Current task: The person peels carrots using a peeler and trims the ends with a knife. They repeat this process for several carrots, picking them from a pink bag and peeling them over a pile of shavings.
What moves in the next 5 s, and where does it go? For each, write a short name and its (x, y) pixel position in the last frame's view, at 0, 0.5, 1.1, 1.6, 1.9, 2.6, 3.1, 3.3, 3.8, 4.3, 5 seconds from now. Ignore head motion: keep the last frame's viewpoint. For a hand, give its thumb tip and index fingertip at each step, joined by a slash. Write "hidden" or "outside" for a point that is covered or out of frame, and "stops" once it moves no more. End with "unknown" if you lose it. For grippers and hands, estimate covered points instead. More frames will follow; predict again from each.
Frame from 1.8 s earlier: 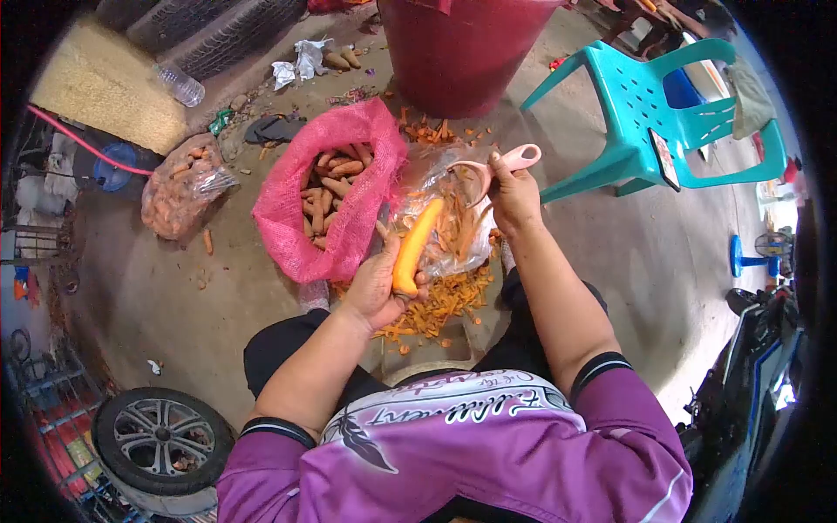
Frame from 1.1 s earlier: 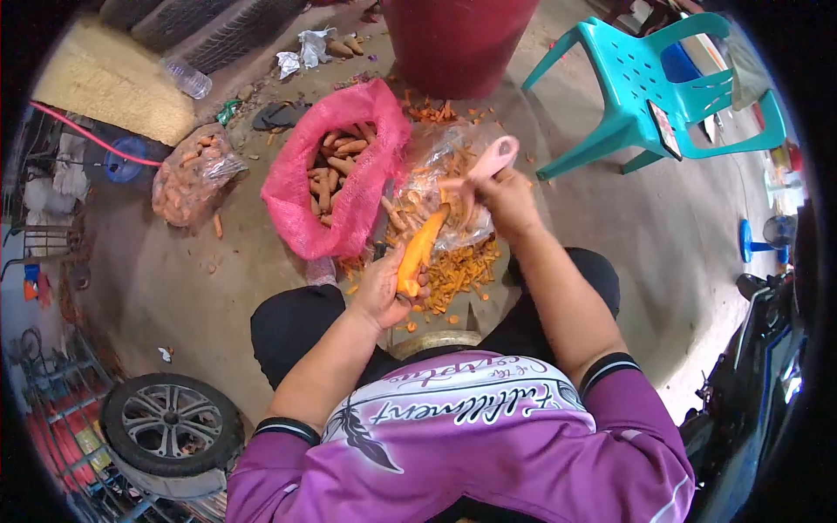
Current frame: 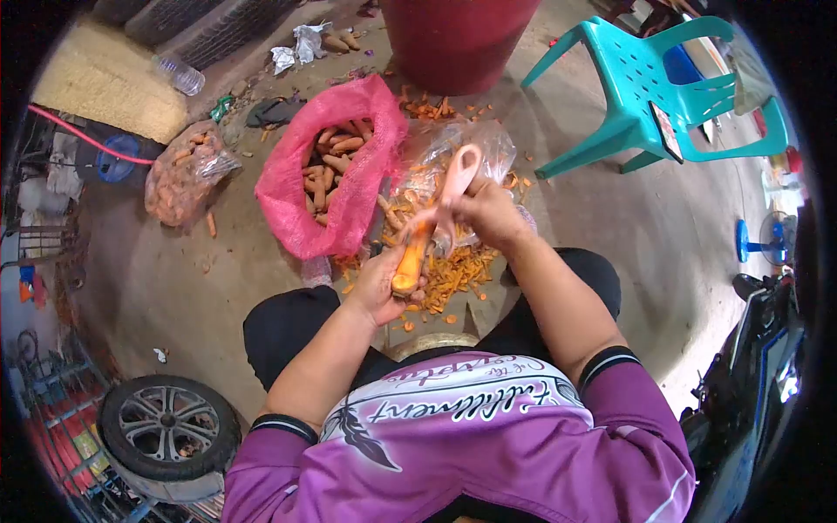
pale pink Y-shaped peeler: (447, 199) (456, 186) (483, 157) (454, 189) (453, 190) (482, 161) (474, 167) (470, 174) (463, 184) (465, 177) (471, 168)
left hand: (397, 240)/(423, 250) (400, 243)/(426, 248) (406, 243)/(427, 246) (414, 249)/(428, 248) (422, 258)/(431, 255) (425, 267)/(428, 247) (426, 261)/(423, 236) (421, 258)/(419, 229) (414, 253)/(412, 226) (422, 256)/(419, 225) (413, 237)/(426, 228)
right hand: (446, 202)/(442, 195) (457, 187)/(453, 178) (478, 154)/(476, 154) (453, 183)/(453, 179) (452, 187)/(450, 183) (487, 148)/(482, 149) (473, 158)/(470, 157) (466, 166)/(462, 167) (466, 165)/(460, 166) (466, 160)/(462, 159) (472, 158)/(465, 158)

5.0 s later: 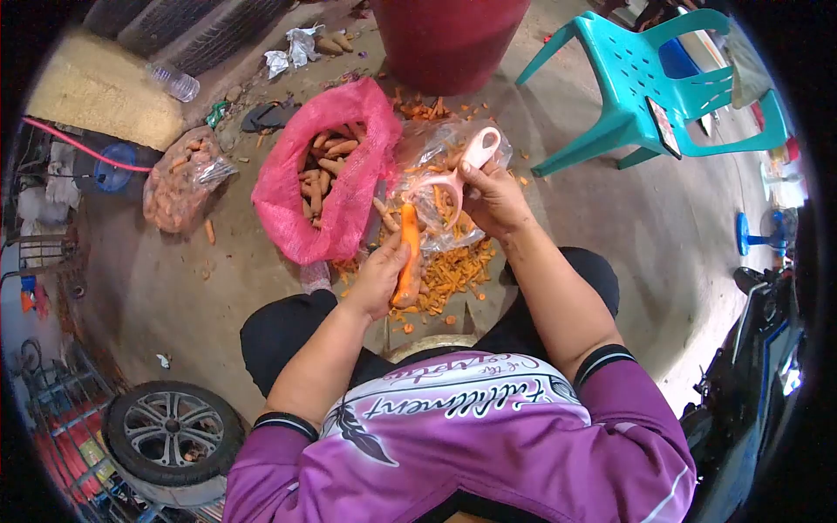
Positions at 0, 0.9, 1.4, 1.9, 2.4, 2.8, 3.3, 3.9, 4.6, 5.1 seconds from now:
pale pink Y-shaped peeler: (462, 173) (443, 193) (464, 167) (462, 170) (464, 174) (459, 193) (445, 209) (478, 176) (476, 179) (457, 195)
long slender carrot: (408, 255) (404, 255) (406, 252) (415, 267) (419, 268) (403, 242) (391, 225) (406, 259) (420, 274) (419, 271)
left hand: (406, 244)/(419, 234) (393, 238)/(413, 241) (386, 233)/(415, 244) (404, 242)/(429, 250) (416, 254)/(430, 237) (392, 230)/(404, 216) (359, 227)/(381, 202) (427, 256)/(428, 236) (436, 261)/(438, 240) (426, 249)/(431, 234)
right hand: (462, 163)/(456, 162) (443, 192)/(439, 184) (452, 168)/(454, 165) (454, 174)/(451, 171) (463, 163)/(460, 161) (452, 187)/(450, 193) (427, 209)/(427, 207) (472, 151)/(460, 170) (461, 161)/(463, 163) (456, 166)/(453, 171)

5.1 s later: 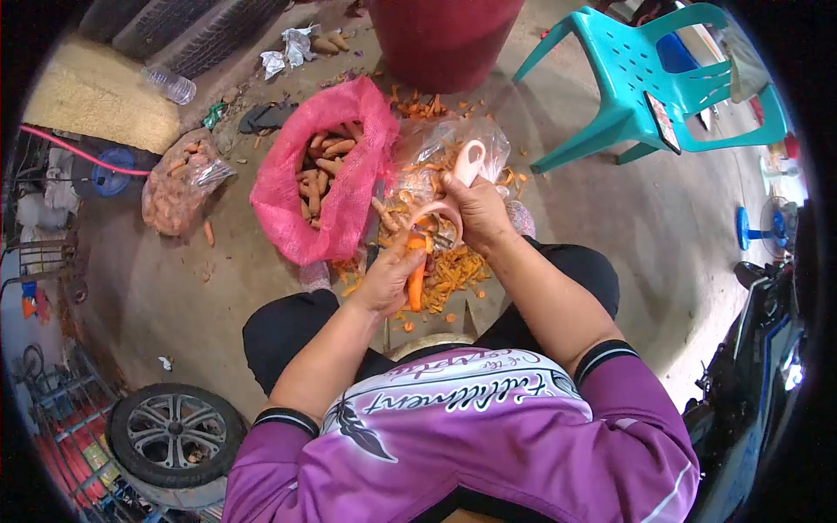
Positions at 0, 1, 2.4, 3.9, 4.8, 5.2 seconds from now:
pale pink Y-shaped peeler: (454, 195) (467, 178) (460, 179) (396, 224) (401, 208) (406, 181)
long slender carrot: (416, 272) (413, 266) (408, 268) (334, 273) (327, 272) (353, 254)
black-handled knife: hidden hidden hidden (338, 213) (344, 199) (302, 161)
left hand: (423, 249)/(428, 234) (413, 240)/(426, 233) (421, 246)/(422, 235) (328, 250)/(345, 247) (322, 253)/(337, 249) (356, 237)/(366, 221)
right hand: (452, 166)/(449, 170) (460, 158)/(462, 160) (447, 171)/(444, 171) (388, 226)/(400, 222) (391, 208)/(394, 206) (384, 176)/(389, 181)

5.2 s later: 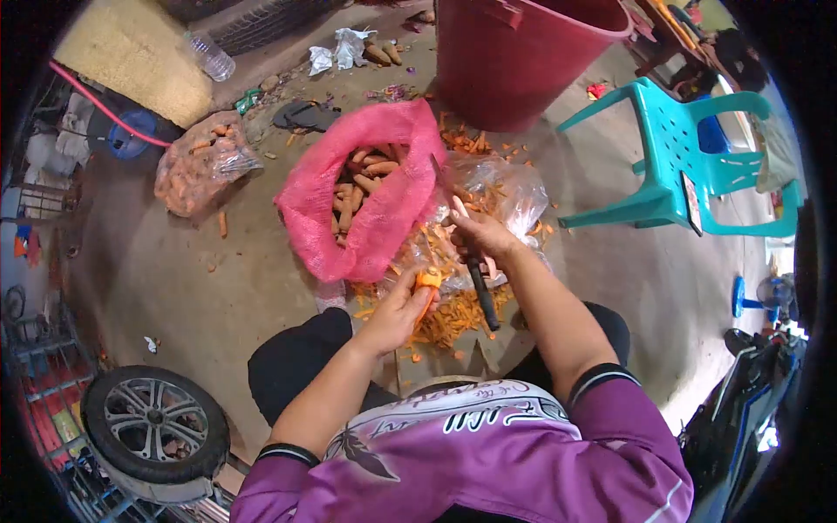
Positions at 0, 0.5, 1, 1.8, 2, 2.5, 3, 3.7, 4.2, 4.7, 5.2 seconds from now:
pale pink Y-shaped peeler: (471, 233) (505, 295) (499, 307) (504, 288) (505, 283) (504, 286) (502, 283) (512, 273) (496, 257) (474, 244) (476, 245)
long slender carrot: (417, 303) (457, 318) (459, 328) (464, 332) (460, 302) (461, 327) (455, 330) (501, 110) hidden hidden hidden
black-handled knife: (466, 246) (505, 300) (487, 310) (483, 285) (483, 275) (478, 278) (476, 276) (493, 261) (488, 268) (458, 260) (453, 274)
left hand: (427, 289)/(433, 271) (477, 325)/(478, 303) (472, 333)/(472, 317) (481, 307)/(489, 313) (481, 298)/(476, 296) (480, 300)/(485, 303) (474, 297)/(482, 302) (501, 94)/(500, 79) (383, 153)/(381, 155) (425, 218)/(422, 211) (389, 175)/(375, 172)
right hand: (452, 224)/(452, 228) (485, 337)/(487, 275) (484, 350)/(475, 299) (487, 312)/(484, 285) (483, 298)/(491, 282) (483, 302)/(490, 286) (481, 285)/(482, 288) (499, 231)/(496, 253) (487, 250)/(490, 251) (465, 236)/(471, 242) (468, 237)/(471, 241)

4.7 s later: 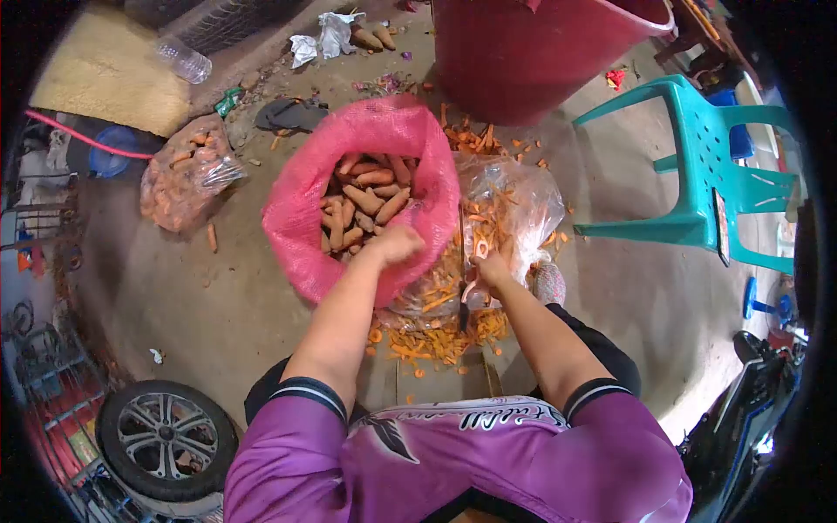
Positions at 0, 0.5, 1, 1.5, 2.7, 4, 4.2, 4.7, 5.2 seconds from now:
pale pink Y-shaped peeler: (480, 265) (481, 268) (499, 241) (503, 354) (486, 330) (531, 288) (491, 341) (520, 316) (549, 266)
thick tapered carrot: hidden (363, 207) (427, 240) (460, 352) (459, 344) (465, 351) (464, 352) (465, 352) (478, 363)
left hand: (421, 249)/(419, 235) (380, 192)/(364, 188) (419, 224)/(424, 214) (436, 340)/(470, 335) (439, 329)/(468, 326) (455, 333)/(481, 336) (449, 333)/(476, 337) (452, 334)/(483, 341) (467, 348)/(497, 348)
right hand: (470, 258)/(477, 261) (473, 260)/(476, 263) (519, 210)/(503, 209) (533, 317)/(513, 320) (478, 314)/(483, 308) (534, 275)/(534, 271) (484, 323)/(486, 316) (525, 297)/(522, 291) (556, 250)/(553, 250)

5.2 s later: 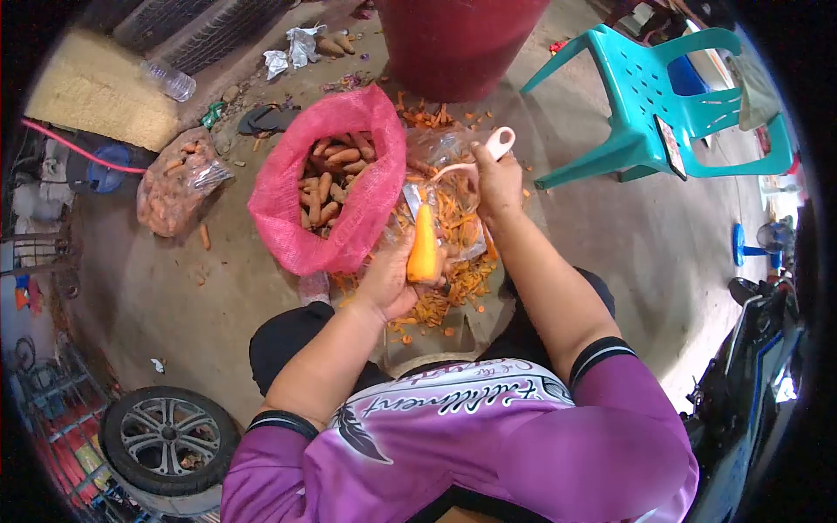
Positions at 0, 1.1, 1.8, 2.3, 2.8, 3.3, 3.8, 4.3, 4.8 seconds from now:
pale pink Y-shaped peeler: (473, 163) (437, 213) (440, 197) (445, 195) (469, 163) (465, 167) (430, 202) (473, 165) (428, 211)
thick tapered carrot: (424, 246) (416, 242) (416, 243) (408, 232) (415, 242) (412, 239) (417, 244) (413, 238) (404, 239)
left hand: (409, 228)/(440, 234) (399, 226)/(430, 231) (397, 223)/(424, 226) (385, 220)/(421, 220) (390, 231)/(415, 223) (387, 225)/(419, 229) (385, 221)/(419, 222) (389, 222)/(424, 234) (386, 225)/(414, 222)
right hand: (474, 147)/(474, 152) (425, 195)/(429, 191) (427, 180)/(432, 176) (437, 173)/(443, 175) (464, 146)/(465, 155) (461, 148)/(460, 156) (416, 186)/(422, 186) (474, 141)/(475, 148) (417, 193)/(421, 195)

